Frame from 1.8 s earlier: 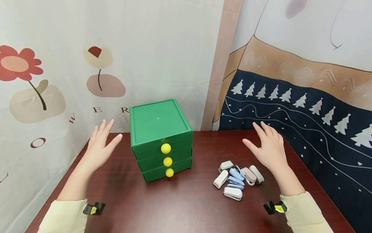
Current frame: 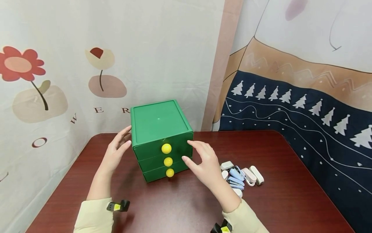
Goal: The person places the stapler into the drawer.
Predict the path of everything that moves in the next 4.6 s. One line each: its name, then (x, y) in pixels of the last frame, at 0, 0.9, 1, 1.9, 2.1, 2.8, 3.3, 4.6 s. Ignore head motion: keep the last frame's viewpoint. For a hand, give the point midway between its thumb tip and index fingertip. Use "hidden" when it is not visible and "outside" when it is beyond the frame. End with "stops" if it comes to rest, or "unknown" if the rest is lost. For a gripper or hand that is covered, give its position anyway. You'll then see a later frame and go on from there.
green drawer with yellow knob: (164, 145) (164, 145) (164, 144) (166, 153) (167, 156) (169, 161) (171, 165) (171, 165)
right hand: (180, 150) (160, 151) (159, 150) (163, 163) (165, 168) (169, 179) (171, 188) (215, 178)

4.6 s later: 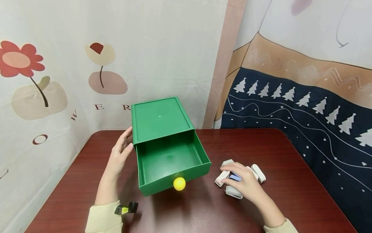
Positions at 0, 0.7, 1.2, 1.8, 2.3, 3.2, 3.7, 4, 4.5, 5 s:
pinkish-white mini stapler: (222, 178) (222, 178) (222, 178) (223, 176) (226, 168) (216, 145) (195, 148) (188, 152) (190, 158) (191, 161)
right hand: (217, 176) (220, 175) (219, 175) (221, 175) (224, 168) (216, 144) (194, 146) (187, 151) (185, 156) (200, 145)

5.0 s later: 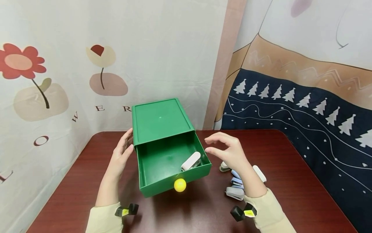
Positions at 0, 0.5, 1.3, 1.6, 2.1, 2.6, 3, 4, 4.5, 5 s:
white and gray mini stapler: (224, 167) (224, 167) (224, 167) (227, 166) (227, 165) (225, 160) (225, 153) (206, 138) (189, 143) (187, 148)
right hand: (201, 146) (214, 151) (218, 161) (219, 164) (219, 164) (218, 159) (217, 152) (200, 137) (183, 143) (177, 148)

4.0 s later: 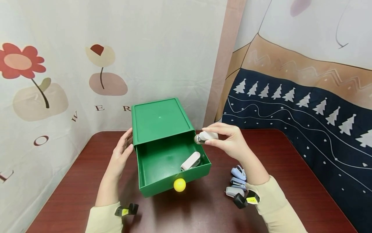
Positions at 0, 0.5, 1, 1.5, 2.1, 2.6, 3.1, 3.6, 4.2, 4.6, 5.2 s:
white and gray mini stapler: (206, 137) (189, 143) (187, 148) (186, 152) stops
right hand: (200, 137) (183, 143) (177, 148) (182, 143) (209, 147) (228, 156) (243, 164) (249, 172) (252, 176) (253, 178) (254, 170)

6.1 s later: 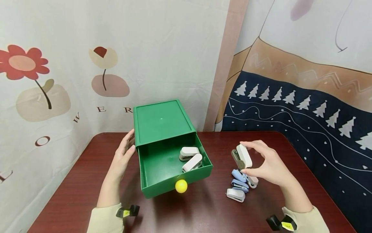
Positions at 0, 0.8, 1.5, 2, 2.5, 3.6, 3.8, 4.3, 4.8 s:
cream and gray mini stapler: (242, 157) (210, 150) (182, 150) (175, 156) (175, 162) (173, 164) stops
right hand: (236, 158) (204, 151) (175, 151) (167, 158) (168, 163) (180, 175) (182, 184) (179, 192) (172, 183)

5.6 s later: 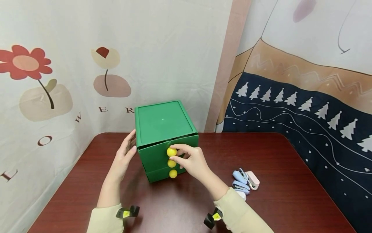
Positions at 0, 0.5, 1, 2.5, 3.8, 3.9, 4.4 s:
green drawer with yellow knob: (170, 163) (170, 163) (170, 163) (173, 174) (177, 180) stops
right hand: (165, 154) (165, 151) (170, 162) (173, 190) (193, 199) (199, 197) (232, 180)

